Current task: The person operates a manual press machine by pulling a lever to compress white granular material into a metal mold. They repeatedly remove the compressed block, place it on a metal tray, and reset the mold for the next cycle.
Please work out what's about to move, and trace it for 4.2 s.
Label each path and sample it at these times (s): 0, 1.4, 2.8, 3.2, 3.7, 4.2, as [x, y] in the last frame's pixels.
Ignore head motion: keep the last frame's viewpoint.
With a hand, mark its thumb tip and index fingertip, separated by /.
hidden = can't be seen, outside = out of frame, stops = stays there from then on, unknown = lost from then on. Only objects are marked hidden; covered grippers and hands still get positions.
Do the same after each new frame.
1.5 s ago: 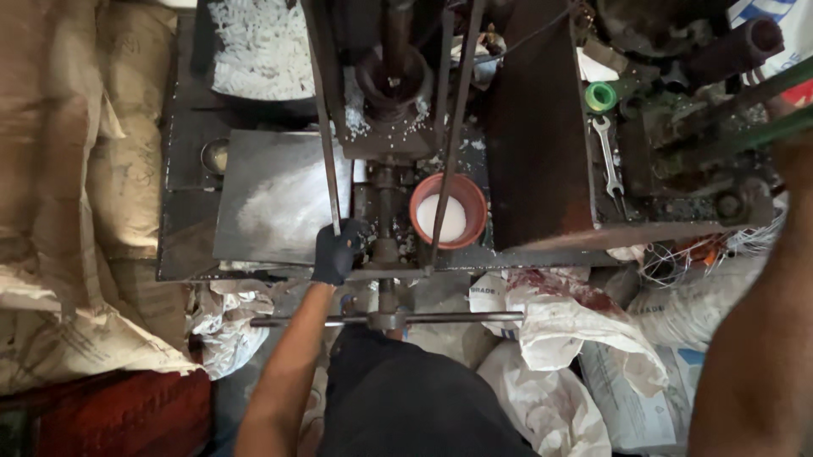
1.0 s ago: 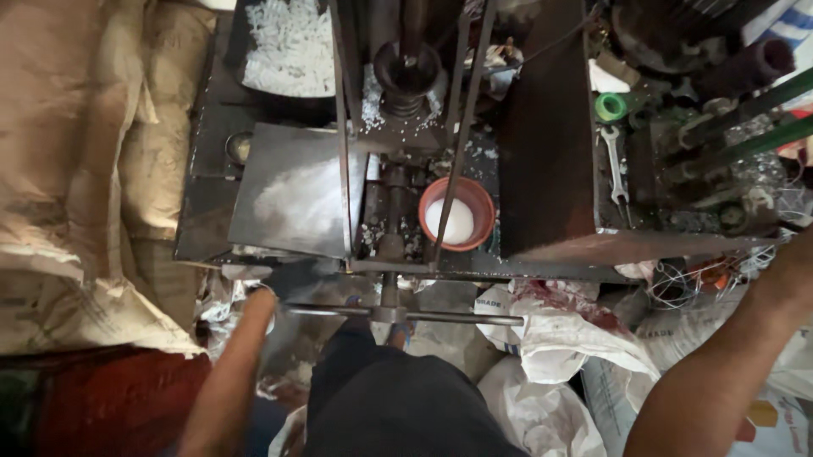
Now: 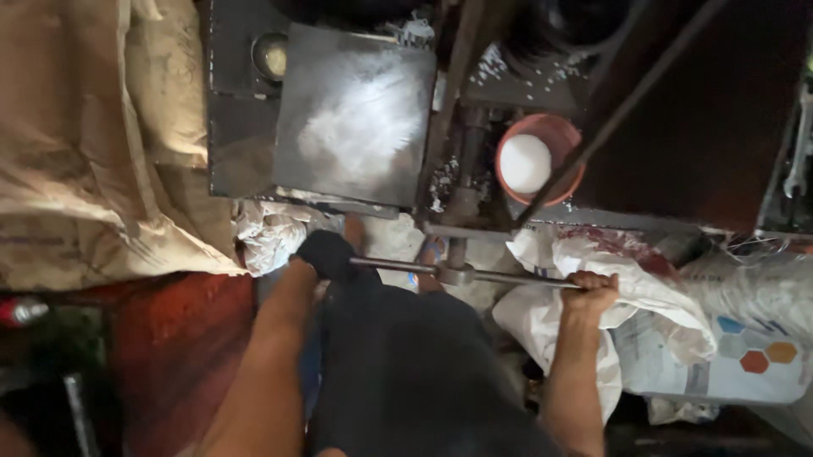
metal mold block with pins: [455, 96] hidden [356, 124] [357, 125] [343, 130] [347, 127]
left hand: [347, 266]/[338, 259] [406, 158]/[411, 149] [357, 140]/[334, 111] [357, 145]/[337, 111] [354, 147]/[326, 115] [293, 150]/[304, 154]
right hand: [622, 276]/[606, 287] [491, 157]/[487, 161] [496, 106]/[500, 99] [536, 140]/[539, 130] [513, 161]/[509, 158] [337, 170]/[322, 144]

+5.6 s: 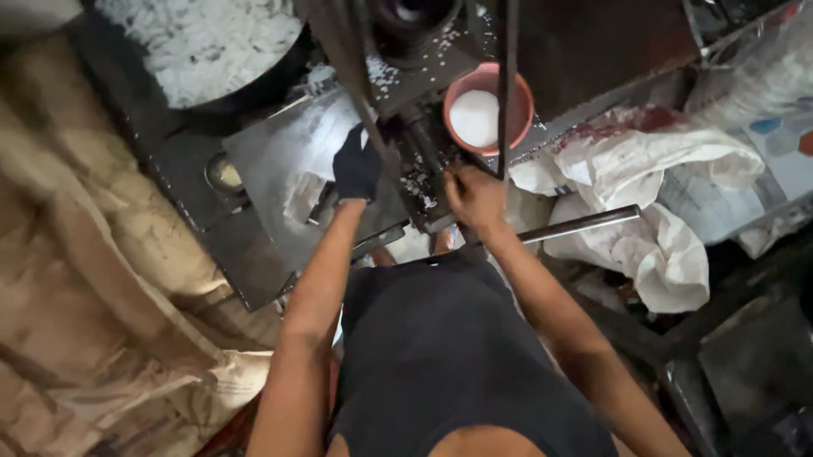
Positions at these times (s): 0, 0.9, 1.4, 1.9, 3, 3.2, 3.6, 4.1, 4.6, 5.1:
metal mold block with pins: [309, 199] [319, 205] [329, 206] [353, 188] [313, 196] [319, 192] [305, 195] [299, 210] [314, 200] [314, 200]
left hand: [372, 142]/[364, 127] [345, 227]/[301, 183] [323, 205]/[329, 173] [364, 206]/[350, 167] [280, 182]/[289, 177] [279, 178]/[291, 176] [287, 227]/[270, 209] [321, 221]/[278, 207] [348, 233]/[342, 231] [389, 132]/[379, 125]
right hand: [448, 173]/[451, 168] [460, 170]/[468, 172] [455, 170]/[470, 188] [453, 172]/[465, 186] [344, 202]/[343, 204] [358, 206]/[356, 209] [367, 195]/[362, 198] [304, 191]/[284, 183] [372, 215]/[375, 209] [444, 177]/[449, 177]

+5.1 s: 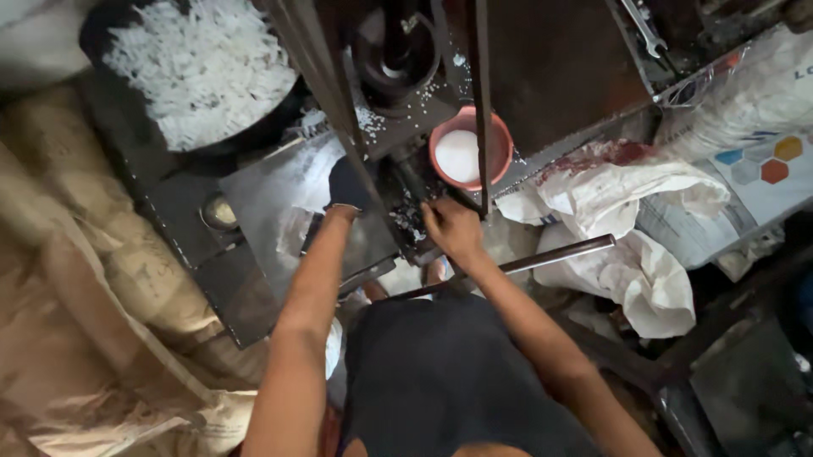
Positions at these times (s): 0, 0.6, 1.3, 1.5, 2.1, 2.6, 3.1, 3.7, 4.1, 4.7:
steel crossbar screw handle: [467, 278] [467, 278] [467, 278] [467, 278] [467, 278] [467, 278] [467, 278] [454, 279] [453, 266] [457, 276]
metal mold block with pins: [299, 232] [301, 228] [294, 227] [298, 214] [343, 141] [370, 138] hidden hidden hidden hidden
left hand: [372, 166]/[363, 159] [331, 255]/[315, 241] [308, 250]/[276, 221] [315, 237]/[285, 212] [351, 162]/[325, 139] [379, 153]/[362, 133] [317, 205]/[322, 200] [383, 303]/[389, 298] [389, 324]/[383, 320] [389, 308]/[383, 290]
right hand: [423, 208]/[428, 209] [386, 230]/[390, 215] [330, 241]/[331, 225] [378, 248]/[375, 243] [421, 200]/[428, 201] [424, 201]/[430, 206] [467, 249]/[471, 246] [509, 245]/[481, 248] [579, 183]/[565, 196] [570, 187]/[555, 199]

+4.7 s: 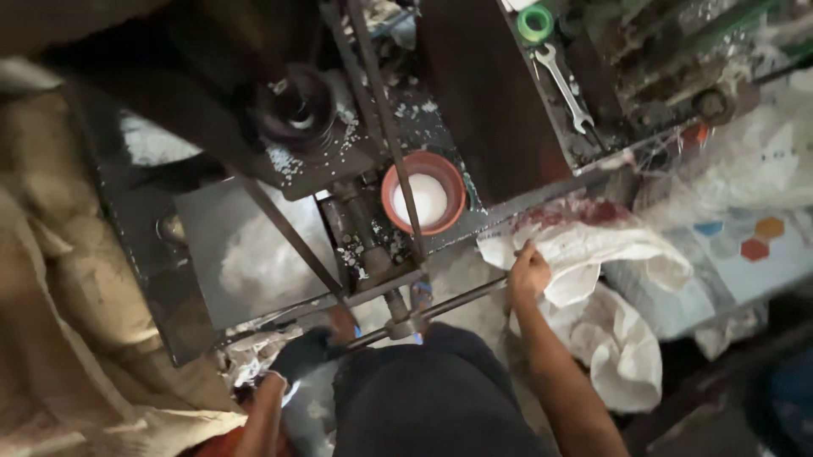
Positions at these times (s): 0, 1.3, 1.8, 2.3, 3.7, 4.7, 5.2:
long green lever: hidden outside [765, 1] [735, 4] [709, 9] hidden hidden
left hand: [335, 349]/[334, 329] [331, 247]/[340, 256] [330, 247]/[339, 252] [330, 250]/[338, 262] [327, 288]/[304, 274] [316, 369]/[311, 363] [333, 346]/[329, 346]
right hand: [533, 244]/[521, 254] outside outside outside [720, 150]/[750, 130] [539, 245]/[532, 266] [459, 360]/[454, 372]

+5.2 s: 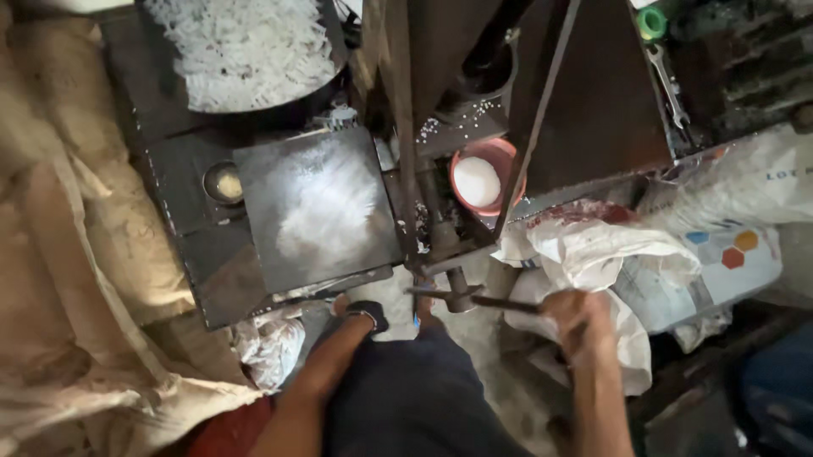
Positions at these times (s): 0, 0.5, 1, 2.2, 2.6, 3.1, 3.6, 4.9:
metal mold block with pins: hidden hidden hidden [323, 215] [319, 216] [320, 215] [316, 223] [313, 232]
left hand: [385, 317]/[379, 318] [343, 252]/[352, 250] [379, 205]/[367, 190] [335, 229]/[296, 216] [327, 237]/[294, 217] [328, 236]/[296, 215] [325, 233]/[291, 221] [374, 212]/[364, 198]
right hand: [584, 314]/[569, 328] [337, 323]/[343, 311] [450, 168]/[449, 171] [418, 153]/[423, 157] [410, 161]/[419, 160] [457, 165]/[457, 157] [466, 195]/[462, 192] [441, 234]/[442, 228]

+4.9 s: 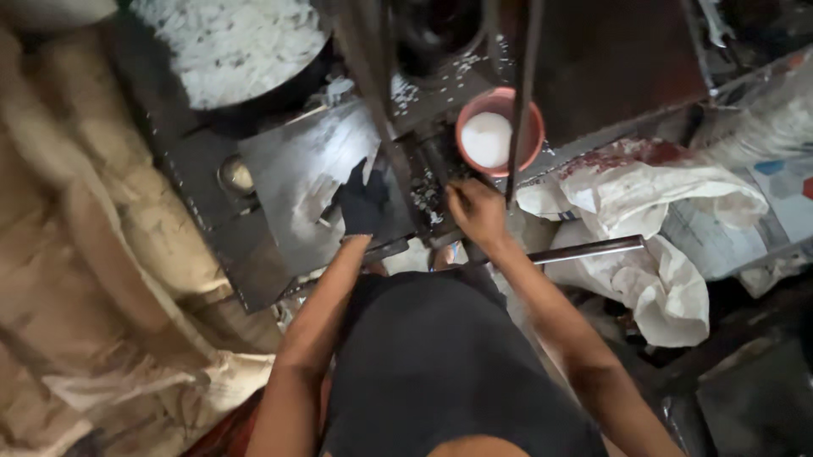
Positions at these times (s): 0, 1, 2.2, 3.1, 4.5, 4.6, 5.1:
metal mold block with pins: [320, 201] [327, 206] [364, 183] [327, 206] [315, 205] [305, 204] [301, 217]
left hand: [379, 173]/[368, 160] [350, 232]/[308, 182] [374, 208]/[360, 157] [297, 191]/[301, 185] [332, 240]/[276, 210] [331, 236]/[273, 208] [318, 228]/[291, 223]
right hand: [447, 191]/[448, 184] [458, 176]/[465, 178] [457, 177]/[467, 183] [338, 212]/[342, 214] [295, 118]/[290, 117] [293, 155]/[276, 135] [305, 208]/[289, 201]

